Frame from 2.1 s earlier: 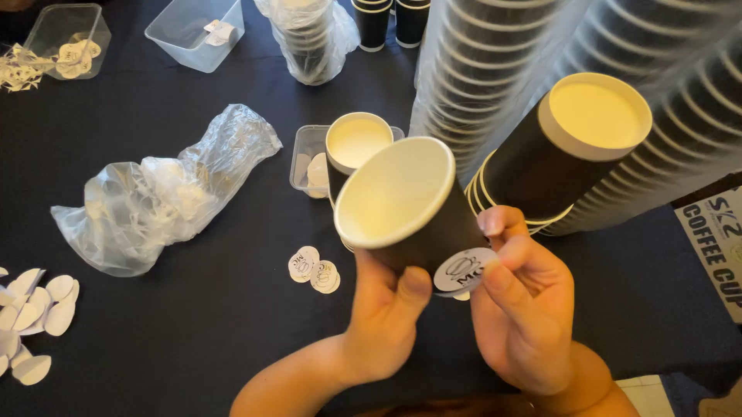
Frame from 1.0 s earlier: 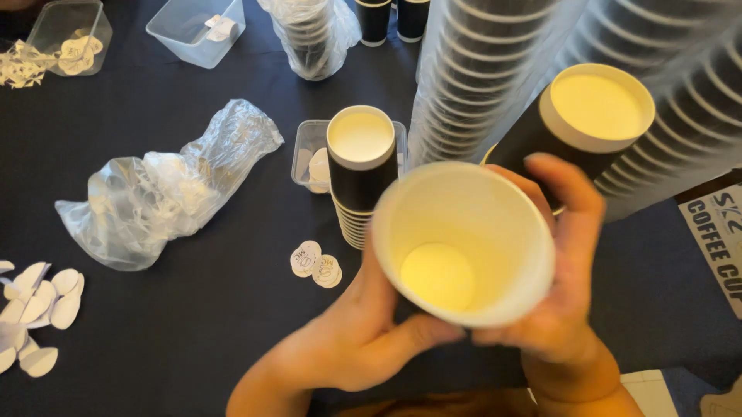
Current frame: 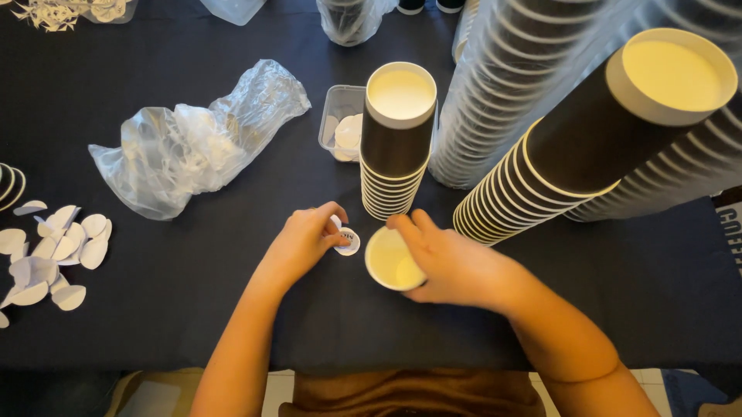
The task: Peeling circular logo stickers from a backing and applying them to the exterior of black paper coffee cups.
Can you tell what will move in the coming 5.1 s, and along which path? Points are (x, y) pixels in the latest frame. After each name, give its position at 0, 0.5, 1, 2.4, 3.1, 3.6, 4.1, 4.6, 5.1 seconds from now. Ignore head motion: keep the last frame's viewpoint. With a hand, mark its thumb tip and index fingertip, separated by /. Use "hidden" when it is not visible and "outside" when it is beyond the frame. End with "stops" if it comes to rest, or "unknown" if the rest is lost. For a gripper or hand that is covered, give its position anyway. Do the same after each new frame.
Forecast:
black paper coffee cup: (398, 258) (453, 247) stops
round white logo sticker: (345, 241) (444, 271) (456, 211) (452, 231) (453, 232) (454, 232) (455, 233) (455, 233) (457, 238)
left hand: (346, 241)/(343, 228) (443, 288)/(438, 211) (453, 232)/(433, 225) (462, 245)/(463, 227) (465, 249)/(467, 230) (465, 251)/(466, 230) (466, 253)/(467, 231) (465, 253)/(467, 234) (465, 260)/(471, 239)
right hand: (410, 292)/(390, 229) (456, 277)/(441, 232) (469, 230)/(485, 224) (482, 243)/(477, 239) (487, 245)/(478, 242) (486, 244)/(474, 240) (486, 244)/(475, 243) (486, 245)/(474, 247) (489, 252)/(481, 250)

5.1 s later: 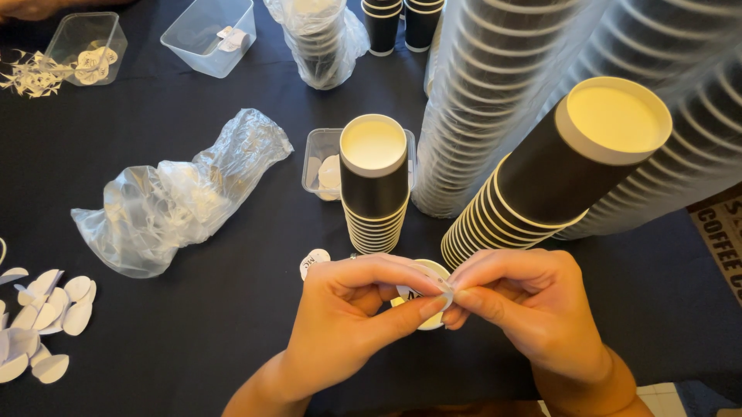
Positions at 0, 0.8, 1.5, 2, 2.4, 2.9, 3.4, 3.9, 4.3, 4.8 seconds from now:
round white logo sticker: (427, 291) (428, 294) (427, 294) (428, 294) (427, 294) (426, 289) (425, 266) (424, 275) (428, 283) (429, 289)
left hand: (437, 311)/(440, 290) (439, 312)/(440, 295) (433, 312)/(440, 293) (436, 313)/(439, 295) (435, 314)/(439, 295) (436, 298)/(435, 285) (425, 278)/(430, 268) (434, 303)/(430, 283) (436, 312)/(436, 281) (437, 315)/(436, 284)
right hand: (463, 297)/(455, 294) (462, 302)/(453, 300) (460, 303)/(451, 300) (458, 303)/(450, 300) (459, 303)/(451, 300) (458, 284)/(452, 288) (446, 286)/(446, 283) (454, 296)/(452, 294) (457, 304)/(457, 301) (459, 308)/(458, 305)

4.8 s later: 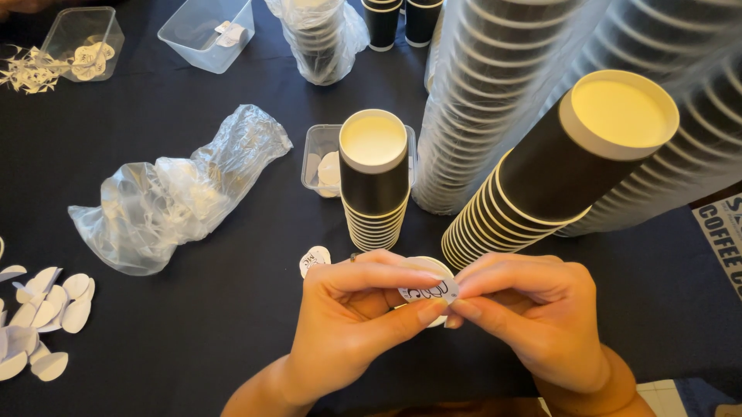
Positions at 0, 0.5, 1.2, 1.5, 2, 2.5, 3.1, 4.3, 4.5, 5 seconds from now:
black paper coffee cup: (374, 160) (374, 160) (374, 160) (374, 160) (374, 160) (374, 160) (374, 160) (389, 308) (388, 233) (434, 256)
round white logo sticker: (429, 288) (430, 288) (435, 273) (443, 278) (426, 252) (427, 258) (472, 281) (500, 184) (493, 183) (526, 299)
round white sticker backing: hidden hidden hidden hidden (472, 255) (475, 361) stops
left hand: (437, 315)/(436, 283) (437, 313)/(440, 284) (441, 308)/(447, 265) (457, 306)/(452, 268) (411, 257)/(413, 253) (409, 255)/(399, 240) (344, 227)/(325, 212) (402, 300)/(374, 213) (399, 304)/(374, 214) (421, 302)/(424, 228)
right hand: (459, 307)/(459, 304) (461, 305)/(460, 302) (466, 298)/(460, 295) (463, 295)/(455, 292) (505, 272)/(503, 268) (496, 286)/(515, 280) (498, 277)/(503, 273) (469, 376)/(525, 198) (501, 302)/(530, 196) (550, 305)/(559, 284)

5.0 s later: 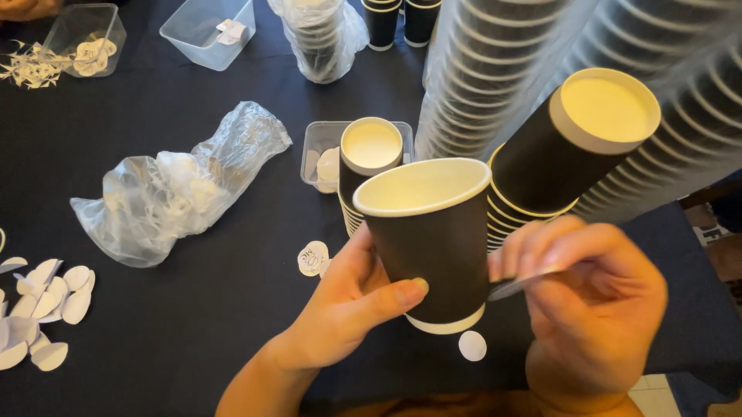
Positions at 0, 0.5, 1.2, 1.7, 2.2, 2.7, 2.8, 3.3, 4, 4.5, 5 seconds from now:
black paper coffee cup: (429, 243) (429, 231) (388, 275) (390, 271) (403, 262) (403, 213) (406, 219) (408, 227) (421, 237) (444, 259) (420, 282)
round white logo sticker: (517, 284) (477, 287) hidden hidden hidden (479, 290) (457, 281) (439, 277) (441, 298) hidden hidden
left hand: (416, 288)/(420, 219) (425, 270)/(388, 177) (317, 318)/(368, 223) (321, 300)/(378, 225) (345, 277)/(390, 193) (409, 273)/(338, 166) (409, 267)/(358, 173) (389, 290)/(353, 173) (424, 301)/(351, 187) (374, 262)/(303, 154) (304, 269)/(290, 244)
right hand: (539, 289)/(549, 270) (488, 285)/(501, 265) (469, 251)/(525, 167) (465, 247)/(476, 237) (467, 251)/(481, 246) (512, 287)/(512, 280) (485, 280)/(491, 279) (471, 276)/(476, 284) (517, 246)/(543, 200) (435, 308)/(449, 214) (421, 343)/(427, 236)

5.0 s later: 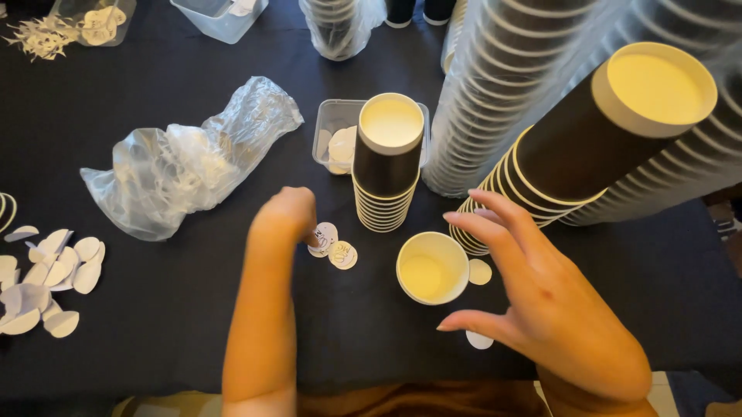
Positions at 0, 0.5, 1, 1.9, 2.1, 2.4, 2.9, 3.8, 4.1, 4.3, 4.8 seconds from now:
round white logo sticker: (319, 242) (328, 236) (313, 193) (489, 227) (476, 221) (468, 220) (464, 226) (461, 234) (465, 232) (469, 226) (475, 221)
left hand: (316, 249)/(303, 224) (327, 240)/(311, 222) (297, 196)/(301, 200) (463, 256)/(456, 239) (462, 256)/(462, 247) (469, 258)/(462, 242) (466, 267)/(462, 246) (466, 277)/(460, 251) (463, 276)/(461, 250) (462, 268)/(465, 249) (466, 262)/(454, 237)
right hand: (441, 329)/(455, 219) (450, 329)/(454, 232) (446, 295)/(447, 244) (485, 253)/(474, 251) (484, 249)/(479, 247) (483, 255)/(479, 252) (485, 258)/(482, 263) (485, 262)/(480, 267) (485, 263)/(481, 265) (482, 258)/(479, 260) (490, 254)/(485, 257)

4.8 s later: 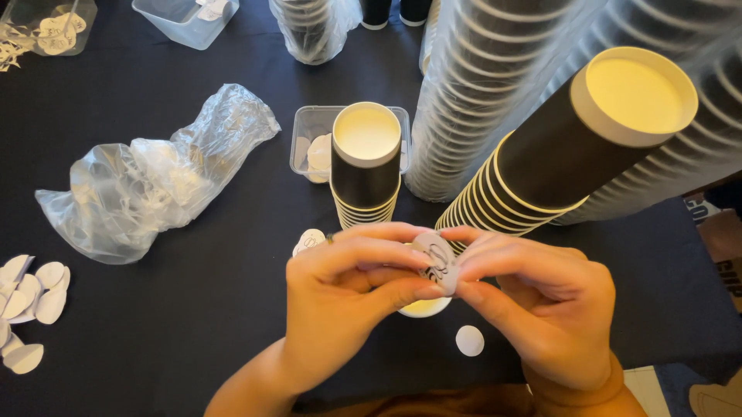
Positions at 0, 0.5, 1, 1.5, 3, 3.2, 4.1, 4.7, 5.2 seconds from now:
round white logo sticker: (435, 262) (433, 270) (435, 273) (436, 274) (463, 270) (460, 270) (428, 277) (427, 282) (426, 284)
left hand: (437, 291)/(422, 266) (434, 297)/(425, 272) (436, 301)/(425, 277) (433, 299)/(420, 275) (444, 288)/(470, 266) (452, 303)/(460, 258) (440, 290)/(434, 268) (436, 305)/(430, 276) (438, 311)/(430, 277)
right hand: (460, 283)/(455, 285) (461, 293)/(455, 292) (464, 303)/(460, 301) (461, 299)/(457, 296) (467, 290)/(464, 291) (478, 290)/(469, 287) (459, 284)/(457, 282) (463, 296)/(457, 298) (466, 302)/(465, 303)

